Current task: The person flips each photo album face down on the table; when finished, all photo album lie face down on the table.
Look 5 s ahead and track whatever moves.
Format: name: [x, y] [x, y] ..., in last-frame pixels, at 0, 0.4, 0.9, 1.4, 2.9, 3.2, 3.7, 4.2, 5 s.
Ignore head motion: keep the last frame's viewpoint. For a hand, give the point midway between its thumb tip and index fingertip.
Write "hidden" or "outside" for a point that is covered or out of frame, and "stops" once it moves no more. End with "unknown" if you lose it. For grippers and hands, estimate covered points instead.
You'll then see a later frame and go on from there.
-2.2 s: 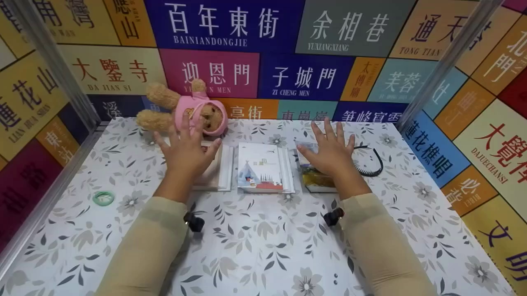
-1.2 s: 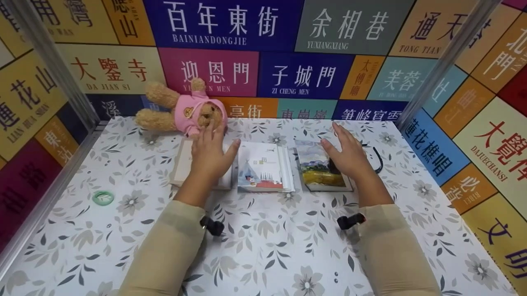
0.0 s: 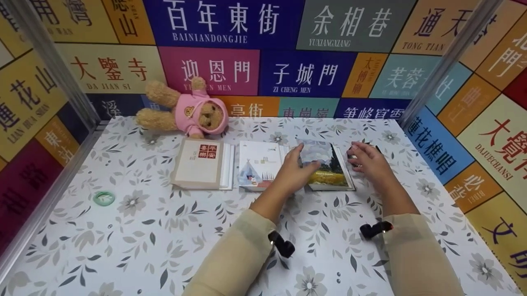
green photo album with landscape painting: [325, 165] [324, 165] [324, 163] [320, 157] [327, 154] [329, 155] [327, 162] stops
left hand: [315, 149] [314, 162] [315, 163] [313, 150] [321, 157] [317, 156] unknown
right hand: [356, 140] [347, 154] [338, 162] [328, 158] [349, 141] [354, 144] [357, 155] [354, 158] [320, 140]

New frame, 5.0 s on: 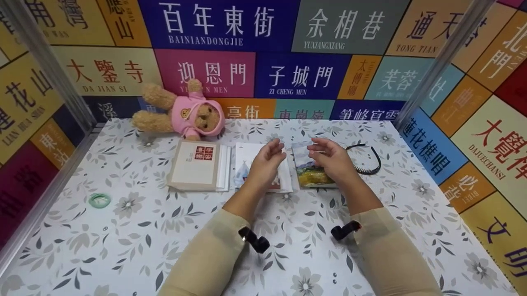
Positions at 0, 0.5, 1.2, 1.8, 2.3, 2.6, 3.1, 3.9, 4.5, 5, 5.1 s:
white and blue photo album: [261, 168] [261, 168] [261, 168] [260, 167] [263, 159] [261, 155] [263, 155] [264, 155] [266, 158] [261, 162] [261, 162]
left hand: [287, 142] [251, 137] [242, 144] [243, 145] [253, 135] [259, 135] [260, 140] [260, 141] [247, 146] [241, 142] [240, 142]
right hand: [315, 141] [287, 137] [285, 147] [277, 152] [271, 146] [271, 138] [274, 138] [277, 138] [291, 137] stops

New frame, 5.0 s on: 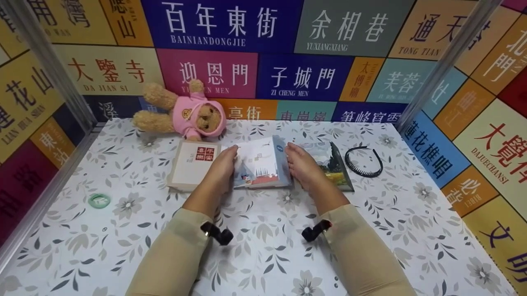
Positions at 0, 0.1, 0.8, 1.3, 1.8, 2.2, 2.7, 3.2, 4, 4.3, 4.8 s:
beige photo album with red seal: [199, 166] [199, 166] [199, 166] [199, 166] [199, 166] [198, 167] [194, 167] [201, 158] [204, 158] [206, 158] [202, 161]
left hand: [242, 143] [242, 143] [239, 138] [208, 131] [172, 132] [177, 143] [179, 147] [193, 131] [201, 139] [207, 151] [194, 152]
right hand: [292, 141] [292, 141] [285, 138] [253, 138] [226, 144] [225, 150] [218, 156] [215, 151] [219, 146] [220, 146] [225, 152]

